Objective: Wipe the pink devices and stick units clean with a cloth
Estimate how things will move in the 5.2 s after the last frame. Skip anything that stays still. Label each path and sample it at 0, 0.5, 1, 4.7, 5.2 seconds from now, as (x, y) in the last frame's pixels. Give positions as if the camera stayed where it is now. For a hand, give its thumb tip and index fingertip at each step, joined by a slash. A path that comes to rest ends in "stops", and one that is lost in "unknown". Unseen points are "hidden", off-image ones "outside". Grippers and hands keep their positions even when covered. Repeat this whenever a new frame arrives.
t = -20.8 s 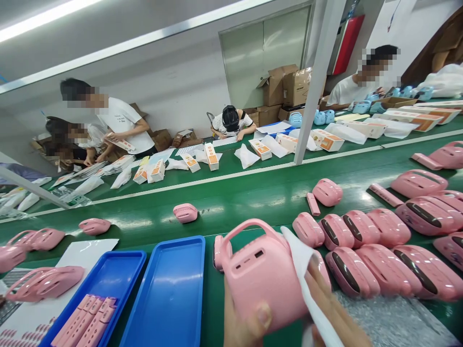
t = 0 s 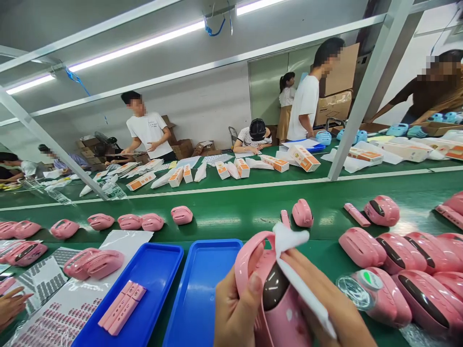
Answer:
white wiping cloth: (297, 265) (303, 247) hidden (304, 251) (301, 241)
pink device with carry handle: (273, 297) (284, 294) (281, 286) hidden hidden
left hand: (261, 271)/(263, 246) (264, 272)/(265, 248) (252, 257)/(263, 247) unknown
right hand: (294, 309)/(279, 270) (324, 279)/(303, 262) unknown

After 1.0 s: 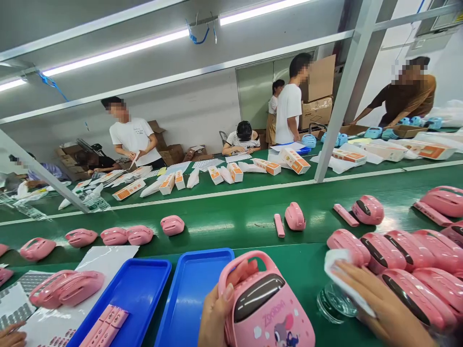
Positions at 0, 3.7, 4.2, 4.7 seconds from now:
white wiping cloth: hidden (287, 267) (282, 259) (263, 254)
pink device with carry handle: (266, 307) hidden hidden (260, 285)

